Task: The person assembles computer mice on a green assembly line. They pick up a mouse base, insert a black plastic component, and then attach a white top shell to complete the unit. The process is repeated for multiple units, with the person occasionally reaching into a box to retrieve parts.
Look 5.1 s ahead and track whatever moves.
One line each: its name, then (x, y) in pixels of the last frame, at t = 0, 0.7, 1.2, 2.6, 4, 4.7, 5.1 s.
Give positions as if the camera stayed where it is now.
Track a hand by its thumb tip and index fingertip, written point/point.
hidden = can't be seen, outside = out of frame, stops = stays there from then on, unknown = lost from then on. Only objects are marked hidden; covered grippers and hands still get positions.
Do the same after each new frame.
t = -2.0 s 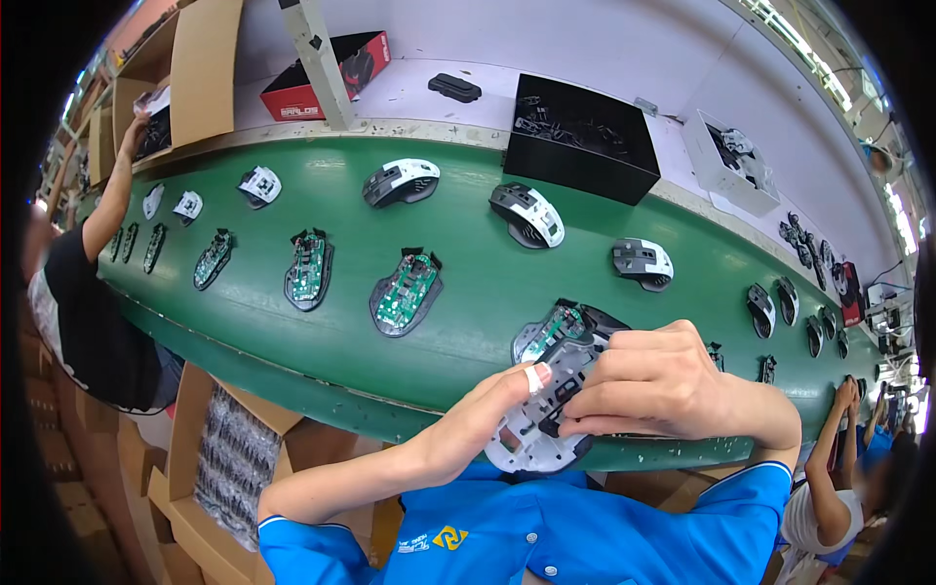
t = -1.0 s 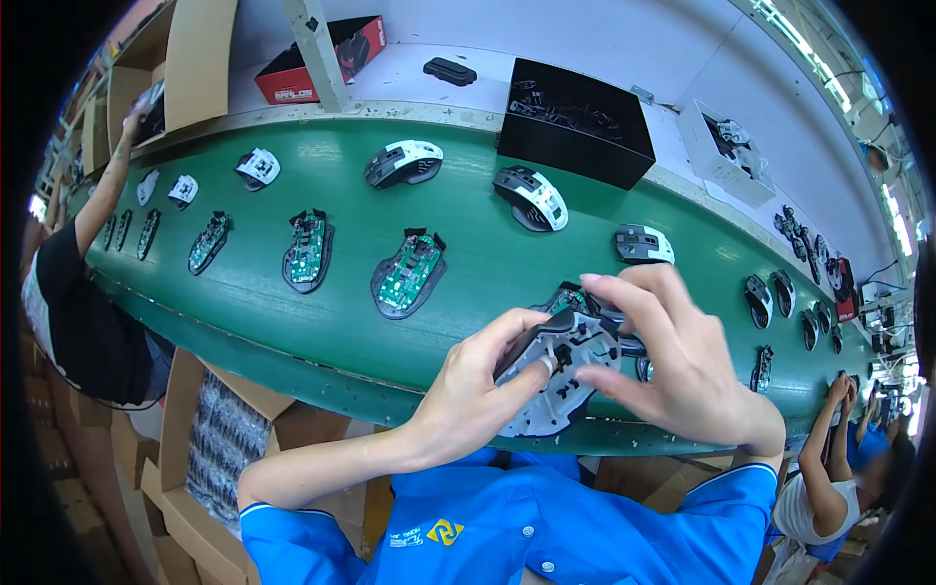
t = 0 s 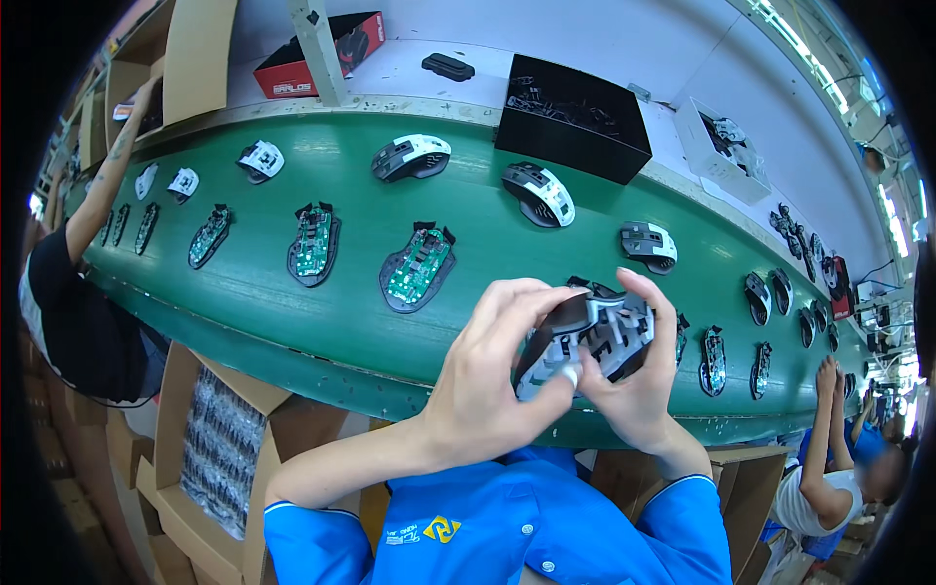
white and black mouse top shell: (582, 341) (569, 339) (663, 256) (712, 253) stops
white and black mouse top shell: (648, 244) (648, 244) hidden (623, 205) (513, 336) (498, 352) (518, 354)
curved black side panel: hidden hidden (620, 306) (629, 304) (490, 360) (515, 367) (499, 383)
left hand: (553, 358)/(570, 292) (537, 368)/(536, 305) (510, 353)/(471, 237) (639, 234)/(605, 196) (490, 411)/(491, 299) (474, 424)/(470, 290) (484, 433)/(480, 298)
right hand: (574, 352)/(621, 270) (554, 361)/(601, 289) (675, 258)/(658, 220) (634, 354)/(624, 326) (545, 398)/(518, 364) (557, 386)/(565, 354) (539, 408)/(523, 254)

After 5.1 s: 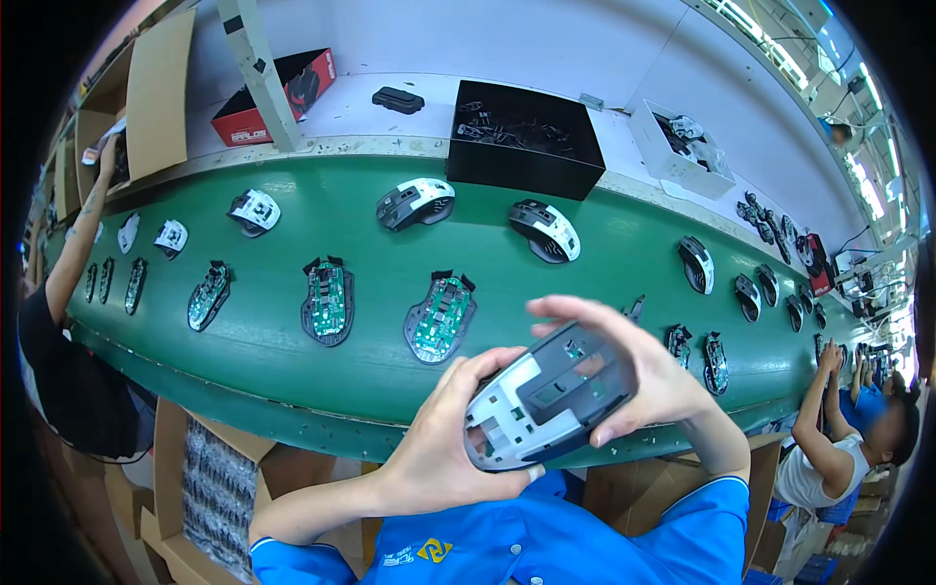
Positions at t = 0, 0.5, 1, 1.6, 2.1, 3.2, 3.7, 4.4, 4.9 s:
white and black mouse top shell: (548, 395) (517, 384) (501, 386) (398, 365) (393, 345) (449, 401) (470, 440) (475, 418) (460, 377)
small black plastic insert: hidden hidden hidden hidden hidden (459, 401) (483, 425) (483, 398) (460, 354)
curved black side panel: (567, 440) (547, 424) (541, 419) (400, 385) (389, 365) hidden hidden hidden hidden
left hand: (533, 470)/(513, 351) (510, 455)/(493, 340) (506, 443)/(497, 346) (342, 401)/(418, 357) (357, 369)/(414, 343) (438, 366)/(492, 362) (470, 426)/(496, 377) (469, 400)/(473, 365) (449, 367)/(444, 341)
right hand: (584, 445)/(551, 311) (580, 429)/(530, 311) (526, 448)/(508, 331) (547, 133)/(542, 125) (525, 121)/(534, 118) (518, 394)/(486, 374) (539, 439)/(509, 421) (496, 417)/(486, 334) (480, 395)/(527, 293)

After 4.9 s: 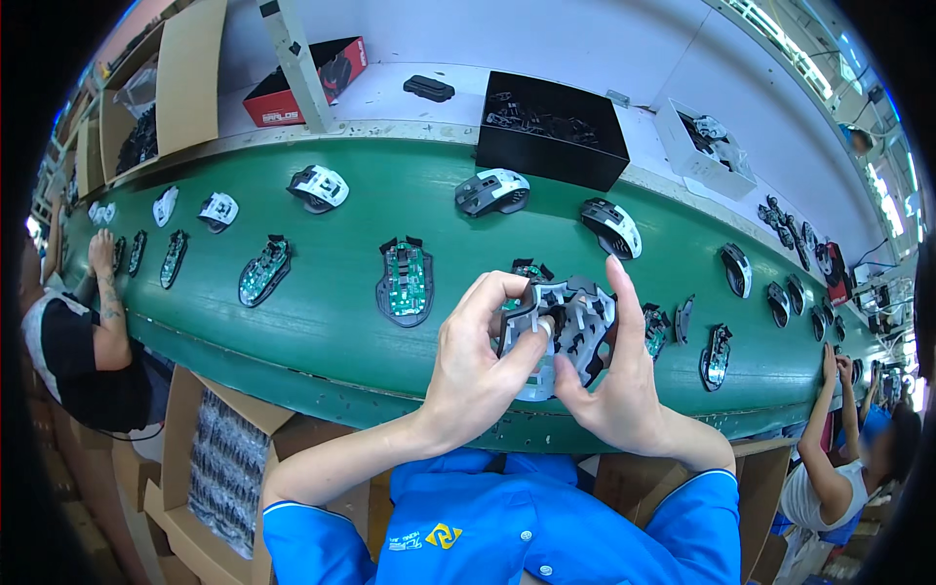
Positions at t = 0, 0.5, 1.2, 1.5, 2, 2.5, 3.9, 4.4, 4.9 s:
white and black mouse top shell: (556, 336) (571, 336) (560, 341) (553, 337) (548, 341) (697, 230) (683, 253) stops
white and black mouse top shell: (610, 228) (610, 228) (610, 228) (610, 228) (610, 228) (610, 228) (568, 284) (515, 328) (505, 323)
curved black side panel: (683, 319) (683, 319) (683, 319) (683, 319) (683, 319) (683, 319) (624, 338) (524, 371) (516, 369)
left hand: (541, 329)/(537, 305) (544, 363)/(546, 287) (537, 364)/(528, 311) (530, 364)/(522, 309) (530, 369)/(519, 305) (562, 298)/(567, 229) (578, 306)/(558, 282) (494, 423)/(509, 267) (490, 418)/(487, 256)
right hand: (563, 361)/(617, 259) (569, 350)/(623, 267) (562, 355)/(607, 287) (559, 352)/(604, 284) (551, 361)/(599, 288) (697, 239)/(698, 210) (663, 350)/(655, 337) (602, 376)/(571, 362) (586, 380)/(563, 357)

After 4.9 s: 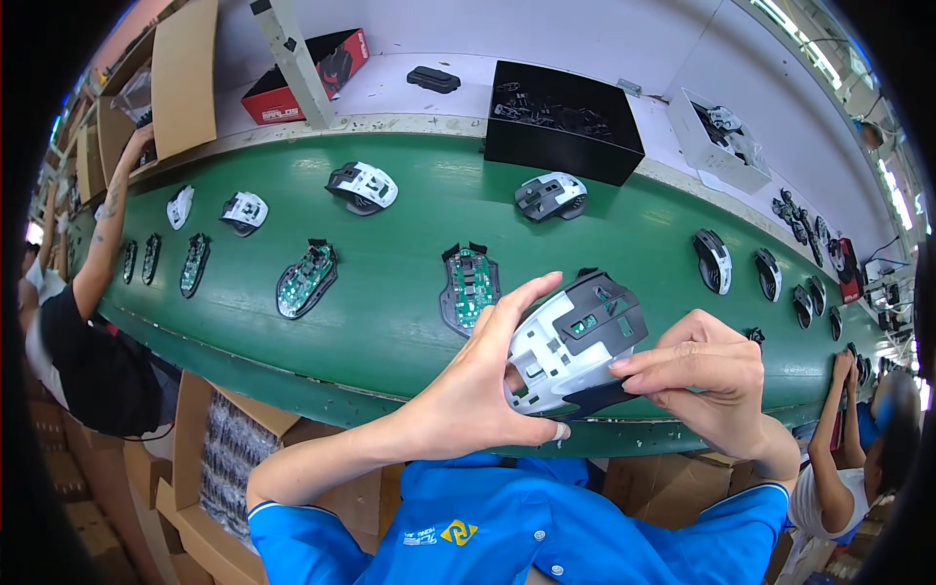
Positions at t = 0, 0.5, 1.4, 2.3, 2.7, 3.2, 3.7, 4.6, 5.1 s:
white and black mouse top shell: (573, 345) (573, 344) (554, 358) (536, 349) (529, 349) (519, 367) (446, 361) (345, 325) (338, 318)
curved black side panel: (597, 398) (591, 397) (587, 401) (562, 389) (556, 382) (543, 416) (452, 402) (336, 347) hidden
left hand: (555, 431)/(552, 276) (556, 427)/(548, 291) (534, 436)/(524, 307) (526, 428)/(510, 303) (503, 437)/(498, 302) (504, 436)/(505, 317) (419, 401)/(461, 334) (295, 339)/(381, 328) (287, 307)/(381, 303)
right hand: (642, 396)/(629, 380) (632, 398)/(628, 387) (626, 397)/(629, 339) (594, 382)/(546, 268) (591, 366)/(539, 265) (539, 438)/(526, 290) (540, 367)/(500, 284) (536, 121)/(528, 112) (523, 149)/(504, 135)

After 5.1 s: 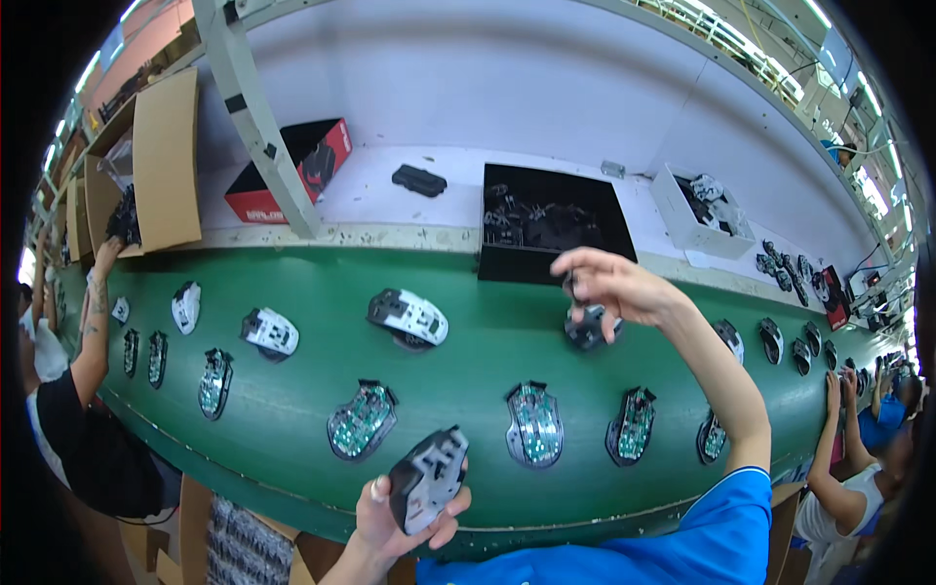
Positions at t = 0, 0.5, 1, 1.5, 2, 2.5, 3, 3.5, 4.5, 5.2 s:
white and black mouse top shell: (429, 480) (498, 484) (529, 512) (543, 527) (547, 533) (541, 522) (529, 497) (536, 498) (543, 492) (538, 486)
small black plastic insert: (572, 287) (583, 471) (545, 521) (537, 515) (546, 513) (538, 505) (526, 476) (530, 475) hidden hidden
left hand: (368, 472)/(459, 454) (463, 467)/(520, 450) (527, 541)/(504, 448) (542, 536)/(525, 448) (542, 528)/(547, 478) (528, 508)/(536, 475) (513, 485)/(518, 441) (516, 488)/(524, 450) (520, 511)/(502, 446) (513, 506)/(493, 447)
right hand: (578, 288)/(552, 268) (604, 472)/(592, 450) (564, 516)/(564, 505) (557, 517)/(560, 509) (590, 526)/(562, 516) (556, 517)/(550, 454) (546, 506)/(566, 414) (544, 499)/(567, 416) (541, 497)/(578, 415) (532, 496)/(569, 420)

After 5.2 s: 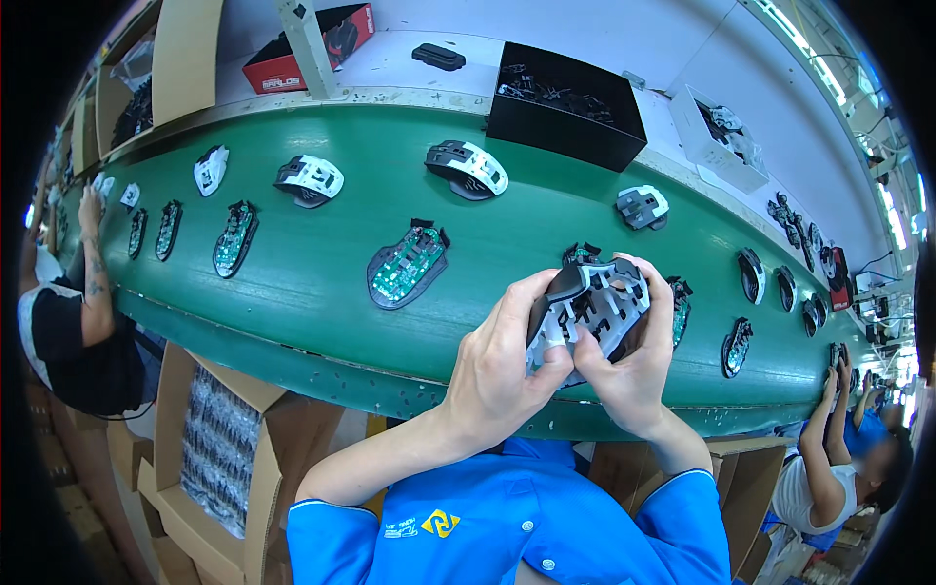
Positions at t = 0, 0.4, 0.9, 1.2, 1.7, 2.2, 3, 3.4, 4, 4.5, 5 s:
white and black mouse top shell: (588, 316) (641, 267) (696, 250) stops
white and black mouse top shell: (642, 206) (642, 206) (642, 206) (642, 206) (629, 190) (657, 222) (559, 199) (519, 194) (268, 196) (215, 330) (222, 305)
bunch of curved black side panels: hidden hidden hidden hidden hidden hidden (703, 501) (697, 510) (779, 474) (325, 228) (313, 226)
left hand: (554, 342)/(547, 271) (533, 385)/(474, 251) (438, 312)/(443, 243) (578, 217)/(594, 164) (624, 202)/(618, 155) (646, 235)/(648, 184) (551, 203)/(547, 144) (512, 207)/(504, 143) (217, 195)/(285, 161) (182, 344)/(235, 301) (201, 332)/(242, 283)
right hand: (573, 336)/(621, 255) (655, 272)/(645, 211) (704, 273)/(718, 235) (774, 495)/(769, 486) (663, 485)/(698, 483) (664, 473)/(696, 470) (697, 497)/(700, 496) (687, 509)/(692, 507) (786, 462)/(794, 433) (290, 202)/(298, 202) (274, 183)/(280, 178)

